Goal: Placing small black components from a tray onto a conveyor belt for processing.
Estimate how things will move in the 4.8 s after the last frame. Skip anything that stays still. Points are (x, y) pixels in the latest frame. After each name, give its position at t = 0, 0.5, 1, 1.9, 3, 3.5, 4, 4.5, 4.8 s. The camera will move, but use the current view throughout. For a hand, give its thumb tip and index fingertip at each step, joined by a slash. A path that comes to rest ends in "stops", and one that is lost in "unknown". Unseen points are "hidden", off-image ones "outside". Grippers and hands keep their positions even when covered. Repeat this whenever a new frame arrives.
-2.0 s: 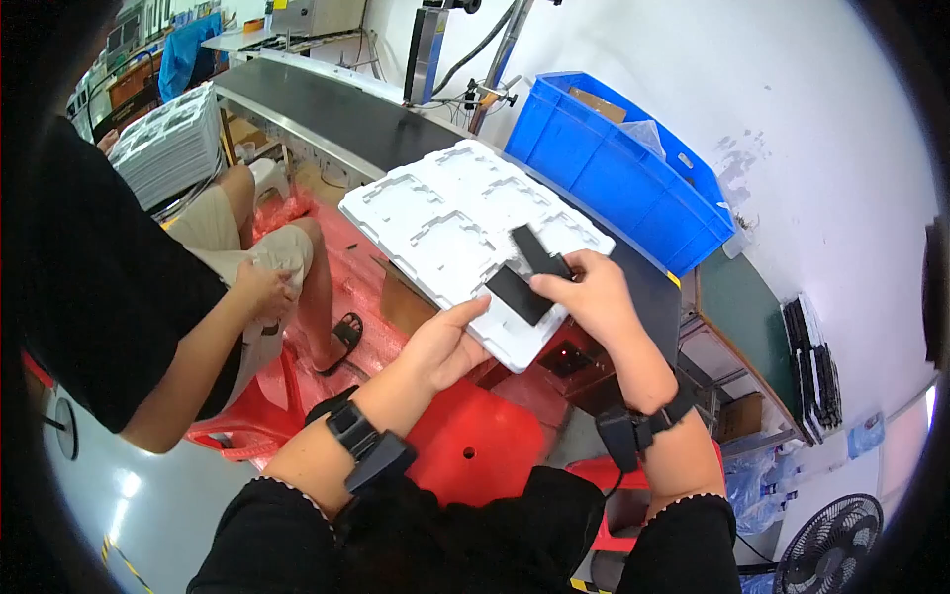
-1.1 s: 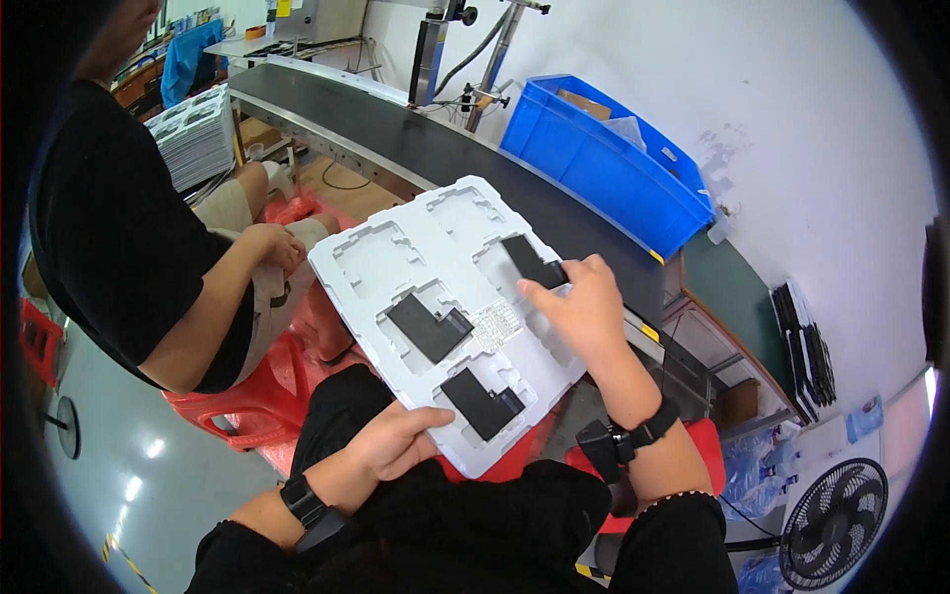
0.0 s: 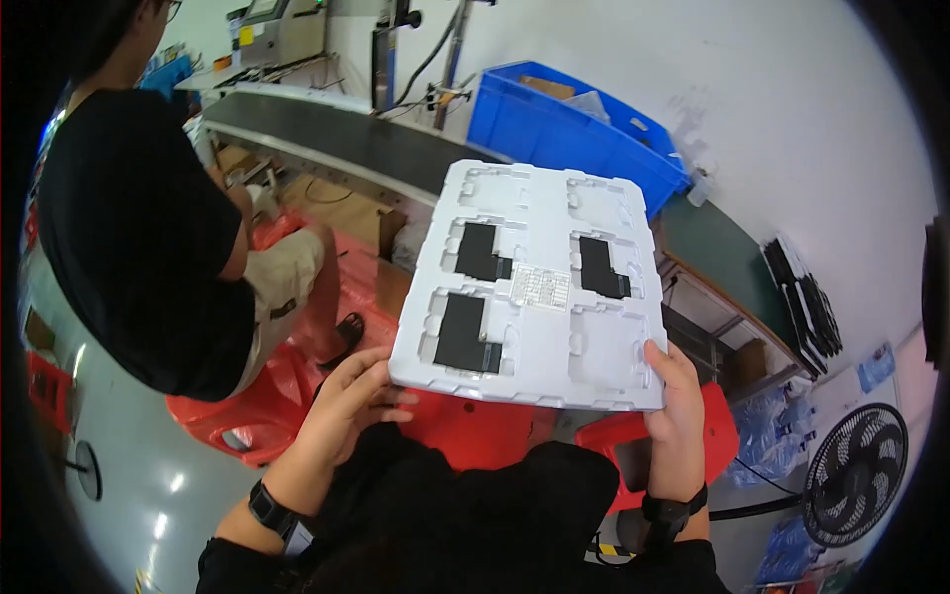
white plastic tray with label: (534, 282) (696, 181) (674, 168) (664, 163) stops
black L-shaped battery: (465, 334) (652, 160) (641, 145) hidden hidden hidden hidden hidden hidden
black L-shaped battery: (481, 254) (679, 155) (665, 149) hidden hidden hidden hidden hidden hidden
black L-shaped battery: (601, 269) (732, 195) (698, 188) hidden hidden hidden hidden hidden hidden
left hand: (383, 368)/(393, 355) (361, 402)/(343, 370) (369, 396)/(354, 368) (308, 509)/(289, 506) outside outside outside/(229, 580) (134, 546)/(143, 550) unknown
right hand: (650, 342)/(635, 328) (731, 215)/(730, 215) (696, 194)/(685, 196) (598, 378)/(589, 381) (511, 477)/(501, 478) (546, 507)/(536, 507) (590, 543)/(580, 542) (623, 561)/(612, 559) (641, 561)/(635, 563)

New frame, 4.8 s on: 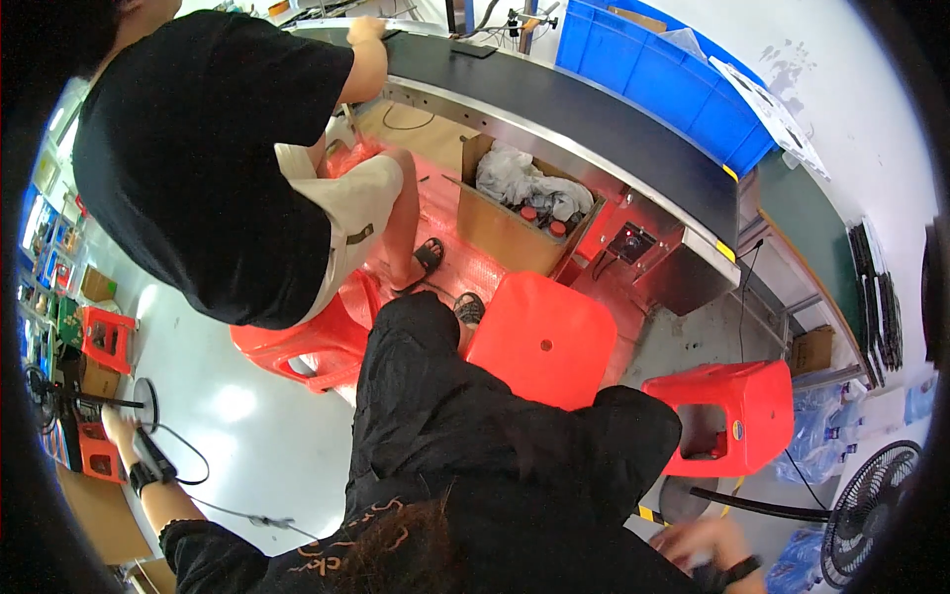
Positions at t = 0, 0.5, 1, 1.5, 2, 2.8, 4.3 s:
stack of black batteries: (473, 49) (473, 49) (473, 49) (580, 66) (635, 109) (541, 68) (455, 52)
left hand: (118, 425)/(125, 433) (196, 416)/(197, 427) (560, 253)/(561, 254) (524, 357)/(531, 329) (519, 366)/(529, 322) (515, 369)/(539, 332) (520, 368)/(544, 330)

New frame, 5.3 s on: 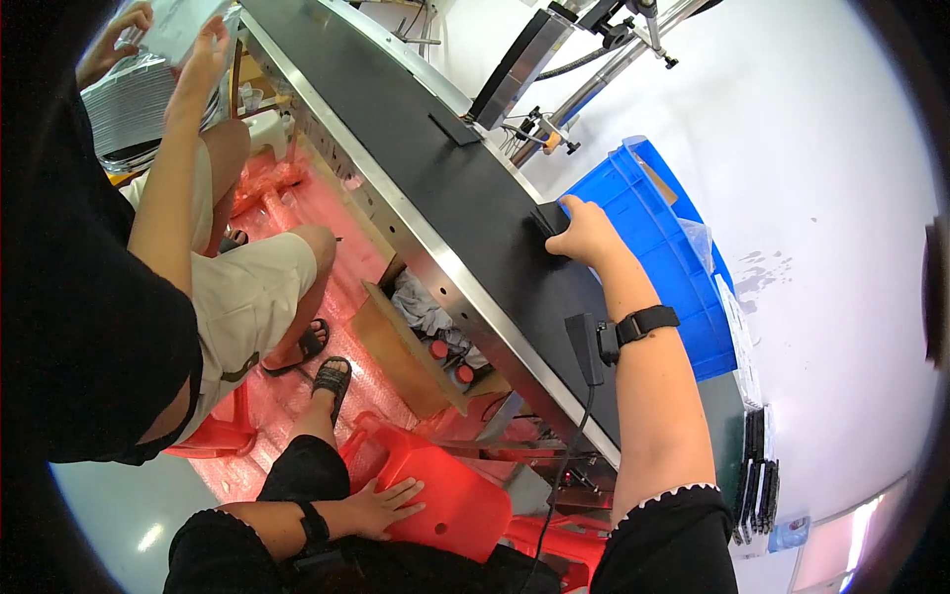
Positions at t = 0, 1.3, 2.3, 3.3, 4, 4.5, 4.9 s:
stack of black batteries: (549, 220) (573, 264) (706, 409) (724, 404) stops
white plastic tray: (181, 30) (181, 30) (181, 30) (471, 234) (282, 475) (374, 538) (375, 530)
left hand: (391, 540)/(426, 507) (386, 533)/(422, 501) (346, 540)/(389, 503) (545, 284)/(515, 285) (144, 437)/(173, 464) (289, 473)/(275, 476) (293, 494)/(273, 485)
right hand: (553, 243)/(567, 212) (575, 292)/(598, 273) (703, 413)/(724, 411) outside outside/(441, 591) outside outside

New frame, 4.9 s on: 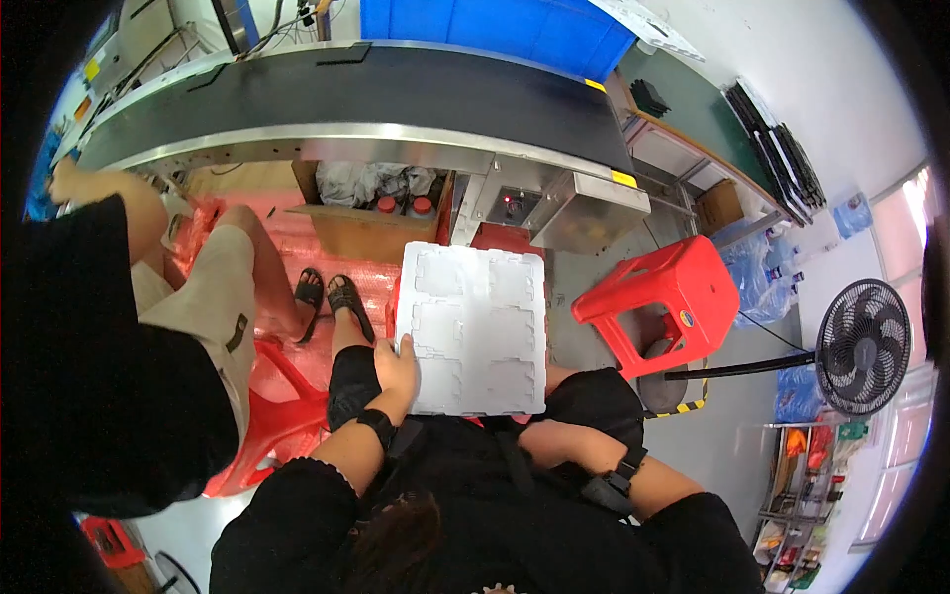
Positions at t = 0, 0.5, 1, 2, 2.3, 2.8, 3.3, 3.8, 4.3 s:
black L-shaped battery: (343, 55) (343, 55) (343, 55) (489, 293) (494, 274) stops
black L-shaped battery: (206, 77) (206, 77) (206, 77) (425, 96) (477, 230) (431, 274) stops
black L-shaped battery: hidden hidden (195, 80) (195, 80) (195, 80) (195, 80) (195, 80) (195, 80) (536, 96)
black L-shaped battery: hidden hidden hidden (316, 80) (316, 80) (316, 80) (316, 80) (316, 80) (440, 70)
left hand: (408, 338)/(398, 346) (424, 398)/(431, 375) (343, 124)/(345, 119) (418, 107)/(391, 71) (455, 268)/(453, 205) (422, 302)/(430, 268) (420, 309)/(424, 282) (442, 259)/(449, 237) (453, 67)/(430, 49)
right hand: (537, 460)/(538, 455) (487, 438)/(487, 429) (585, 79)/(585, 77) (494, 290)/(504, 292) (491, 287)/(505, 275) (509, 296)/(496, 279) (517, 287)/(500, 266) (529, 88)/(526, 70) (581, 116)/(575, 92)

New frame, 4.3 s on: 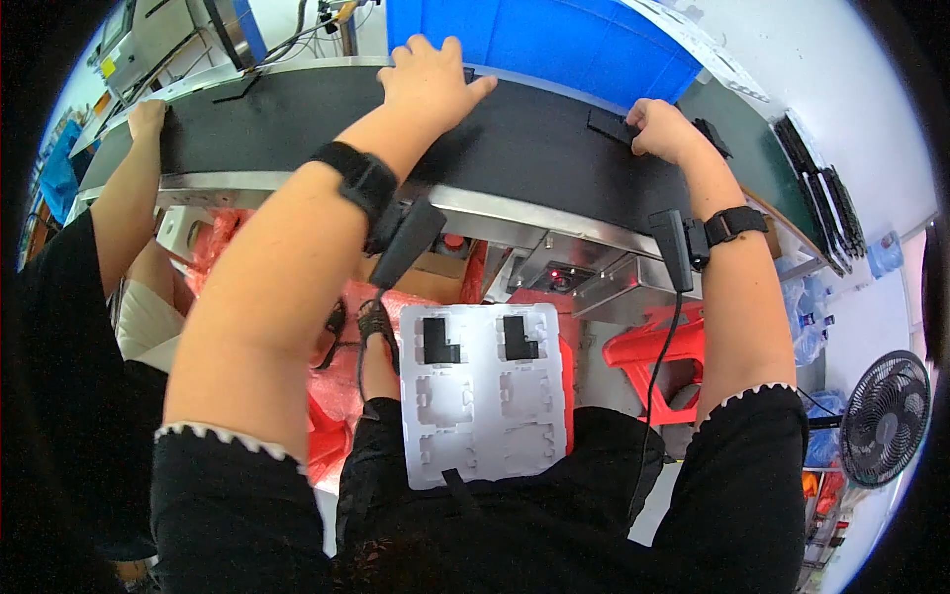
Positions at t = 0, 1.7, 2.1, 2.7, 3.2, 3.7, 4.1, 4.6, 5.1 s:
black L-shaped battery: (612, 128) (524, 390) stops
black L-shaped battery: (466, 76) (457, 397) (454, 396) (443, 398) stops
black L-shaped battery: (235, 89) (235, 89) (235, 89) (604, 124) (551, 424) (524, 435) (531, 428) (531, 432) (520, 435)
black L-shaped battery: hidden (287, 87) (323, 94) (394, 114) (455, 136) (453, 444) (447, 437) (446, 441) (437, 439)
left hand: (484, 74)/(453, 48) (454, 418)/(466, 384) (446, 407)/(456, 375) (489, 132)/(460, 100) (493, 124)/(462, 111) (443, 469)/(456, 427) (433, 467)/(451, 437) (435, 479)/(452, 453) (423, 471)/(431, 450)
right hand: (642, 150)/(634, 118) (538, 405)/(540, 376) (597, 260)/(582, 238) (621, 144)/(631, 117) (569, 413)/(570, 420) (528, 451)/(534, 465) (541, 443)/(557, 434) (542, 441)/(548, 443) (538, 442)/(548, 448)

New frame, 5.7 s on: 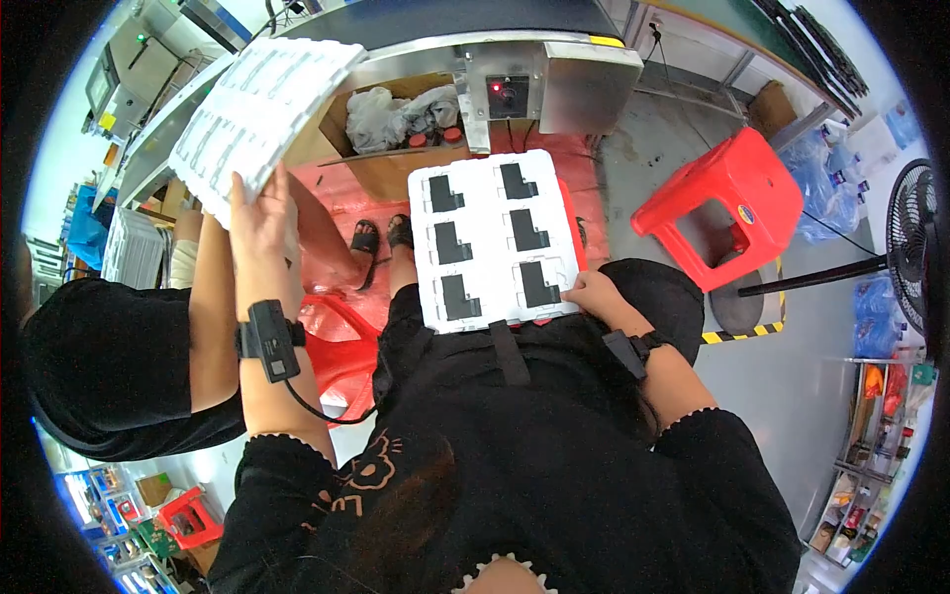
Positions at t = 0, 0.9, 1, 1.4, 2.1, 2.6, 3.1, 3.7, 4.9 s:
white plastic tray: (263, 122) (471, 247) (476, 244) (490, 238) stops
black L-shaped battery: hidden hidden hidden hidden (205, 62) (205, 62) (205, 62) (205, 62) (517, 159)
black L-shaped battery: hidden hidden hidden hidden hidden hidden (194, 94) (194, 94) (423, 140)
left hand: (230, 173)/(244, 158) (403, 315)/(418, 305) (407, 306)/(422, 302) (409, 305)/(407, 311) (424, 314)/(421, 317) (435, 321)/(425, 329) (397, 296)/(401, 304) (285, 36)/(291, 42) (417, 163)/(410, 121)
right hand: (563, 298)/(577, 296) (547, 258)/(547, 289) (546, 271)/(551, 285) (558, 270)/(569, 260) (564, 271)/(578, 290) (575, 283)/(584, 292) (593, 273)/(598, 281) outside (539, 178)/(548, 190)

